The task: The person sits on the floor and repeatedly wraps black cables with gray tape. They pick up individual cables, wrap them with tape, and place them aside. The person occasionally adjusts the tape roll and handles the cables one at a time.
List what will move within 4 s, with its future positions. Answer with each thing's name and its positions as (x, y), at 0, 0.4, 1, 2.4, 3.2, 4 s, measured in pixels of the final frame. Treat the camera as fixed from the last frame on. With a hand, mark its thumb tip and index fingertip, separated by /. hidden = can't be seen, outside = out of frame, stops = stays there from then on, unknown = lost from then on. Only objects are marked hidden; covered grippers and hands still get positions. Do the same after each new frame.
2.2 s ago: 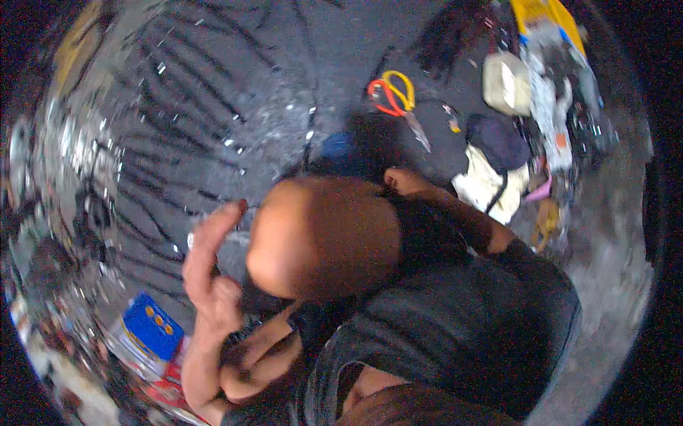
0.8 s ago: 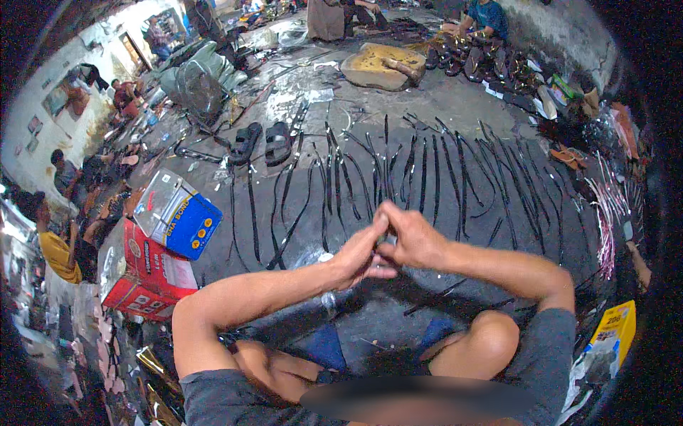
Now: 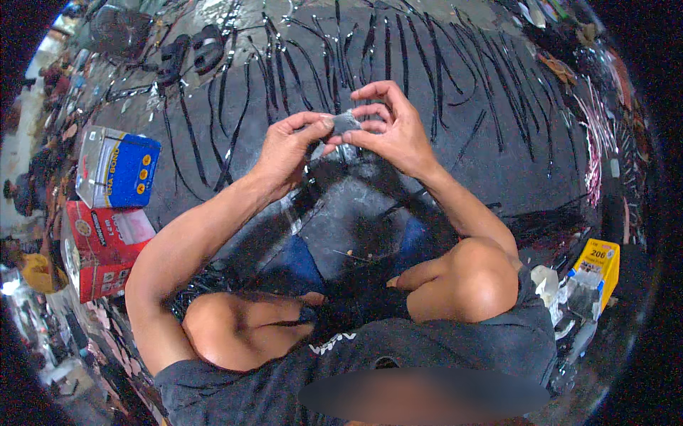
left hand: (327, 123)/(335, 120) (327, 122)/(334, 121) (304, 97)/(321, 102) (329, 145)/(329, 141) (345, 141)/(345, 138) (341, 235)/(352, 221)
right hand: (349, 134)/(361, 91) (350, 142)/(353, 123) (342, 147)/(351, 91) (337, 138)/(346, 112) (343, 133)/(357, 93) (422, 203)/(421, 190)

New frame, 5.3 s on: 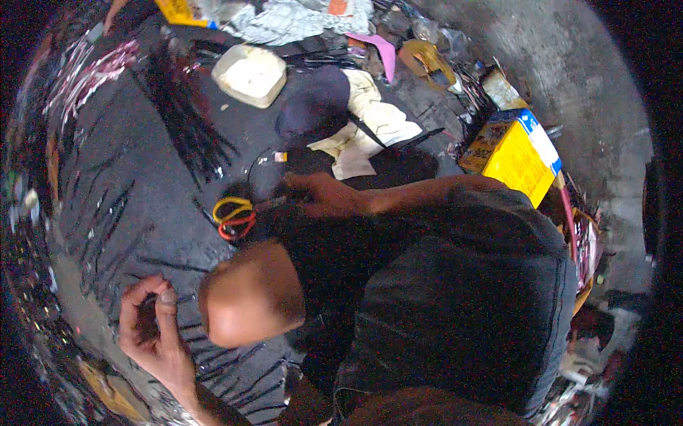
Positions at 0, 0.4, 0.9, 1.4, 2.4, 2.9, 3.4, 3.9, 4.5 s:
small round white container: hidden hidden (472, 47) (472, 47) (349, 59) (253, 141) (280, 121) stops
dark navy cap: (315, 103) (315, 103) (315, 103) (315, 103) (315, 103) (315, 103) (339, 92) (365, 85) (353, 94)
left hand: (168, 291)/(162, 286) (378, 96)/(377, 77) (427, 115)/(428, 100) (411, 112)/(410, 98) (262, 80)/(267, 61) (197, 197)/(191, 163) (211, 224)/(200, 191) (208, 231)/(196, 207) (257, 377)/(244, 357)
right hand: (293, 207)/(279, 198) (430, 106)/(432, 103) (456, 103)/(465, 103) (439, 93)/(448, 96) (375, 71)/(377, 74) (265, 143)/(275, 138) (293, 118)/(303, 125) (328, 112)/(333, 106) (297, 145)/(291, 121)

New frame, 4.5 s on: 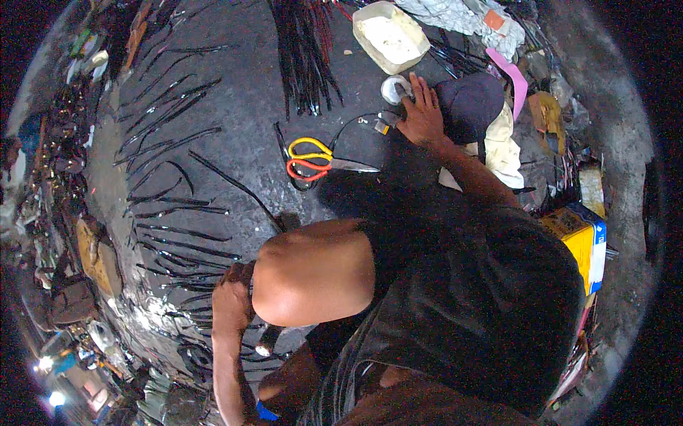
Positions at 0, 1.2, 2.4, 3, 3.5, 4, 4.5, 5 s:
left hand: (249, 293)/(248, 269) (255, 334)/(238, 322) (268, 341)/(257, 335) (271, 341)/(257, 337) (275, 339)/(258, 330) (274, 337)/(259, 329) (275, 319)/(265, 318) (258, 311)/(254, 312)
right hand: (398, 119)/(405, 96) (172, 184)/(165, 196) (186, 281)/(182, 288) (186, 300)/(180, 302) (189, 296)/(181, 300) (188, 295)/(184, 303) (222, 290)/(219, 294) (252, 305)/(229, 304)

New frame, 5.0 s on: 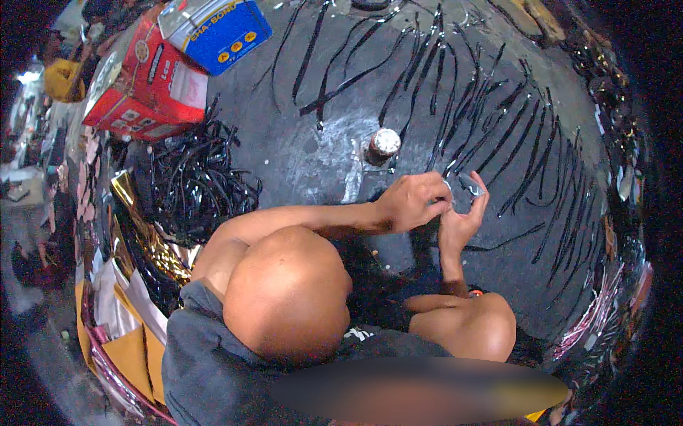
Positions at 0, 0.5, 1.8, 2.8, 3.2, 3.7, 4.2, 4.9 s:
black strap: hidden hidden (163, 72) (432, 191) (415, 194) (355, 172) (315, 175) (323, 176)
left hand: (445, 208)/(445, 198) (409, 210)/(412, 204) (138, 42)/(130, 24) (393, 169)/(391, 161) (390, 161)/(392, 156) (332, 107)/(334, 106) (249, 115)/(249, 118) (258, 95)/(260, 89)
right hand: (445, 192)/(471, 176) (409, 192)/(416, 179) (503, 179)/(504, 164) (397, 187)/(405, 173) (400, 181)/(407, 167) (399, 192)/(402, 177) (416, 241)/(415, 231) (427, 228)/(430, 203)

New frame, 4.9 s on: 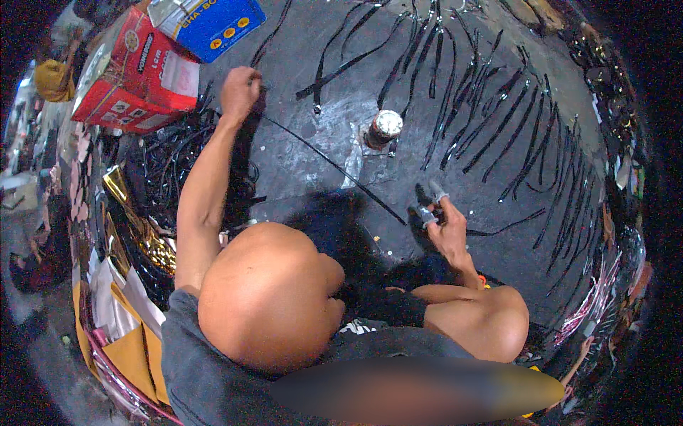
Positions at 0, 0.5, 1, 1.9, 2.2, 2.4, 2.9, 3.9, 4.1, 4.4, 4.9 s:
black strap: (267, 40) (407, 138) (418, 181) (340, 139) (328, 158) (329, 159) (345, 166) stops
black strap: (352, 62) (352, 62) (352, 62) (352, 62) (352, 62) (352, 62) (352, 62) (357, 49) (325, 10) (458, 55) (487, 131)
black strap: (324, 51) (324, 51) (324, 51) (324, 51) (324, 51) (324, 51) (324, 51) (334, 44) (336, 45) (343, 48) (367, 55)
left hand: (253, 80)/(255, 73) (398, 148)/(402, 129) (401, 165)/(396, 155) (268, 82)/(267, 86) (249, 102)/(247, 104) (254, 101)/(248, 88) (320, 78)/(319, 72) (306, 44)/(306, 47) outside outside (476, 101)/(464, 76)
right hand: (431, 215)/(434, 189) (394, 183)/(405, 154) (402, 185)/(410, 167) (417, 208)/(415, 199) (419, 231)/(420, 224) (415, 230)/(414, 224) (421, 216)/(427, 196) (436, 207)/(445, 184) (463, 192)/(479, 167) (505, 128)/(512, 94) (488, 128)/(494, 108)

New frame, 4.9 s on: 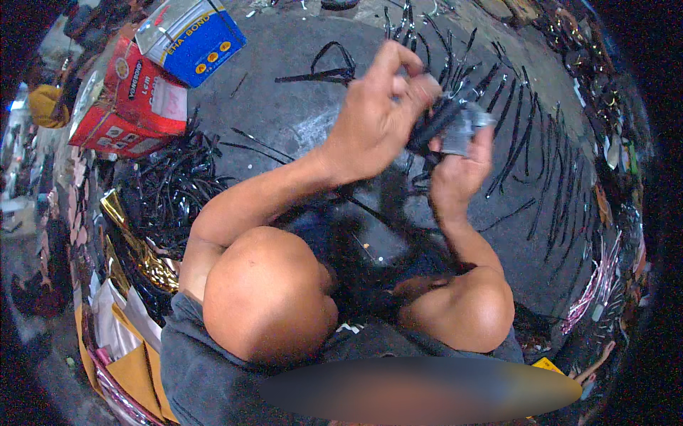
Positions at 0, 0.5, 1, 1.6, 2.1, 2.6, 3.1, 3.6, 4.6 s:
black strap: (435, 119) (530, 151) (433, 175) (415, 168) (399, 164) (326, 136) (327, 178) (331, 167) (331, 167)
black strap: (326, 69) (289, 55) (307, 78) (307, 78) (307, 78) (307, 78) (307, 78) (315, 52) outside
left hand: (431, 96)/(419, 75) outside (421, 179)/(425, 174) (392, 152)/(389, 143) (382, 149)/(382, 145) (254, 79)/(255, 83) (276, 83)/(267, 73) (310, 44)/(308, 50) (270, 18)/outside
right hand: (453, 121)/(457, 101) (574, 144)/(585, 126) (481, 153)/(486, 135) (395, 173)/(404, 159) (393, 169)/(400, 160) (401, 208)/(406, 201) (397, 245)/(398, 236) (433, 181)/(435, 164) (596, 79)/(602, 57)

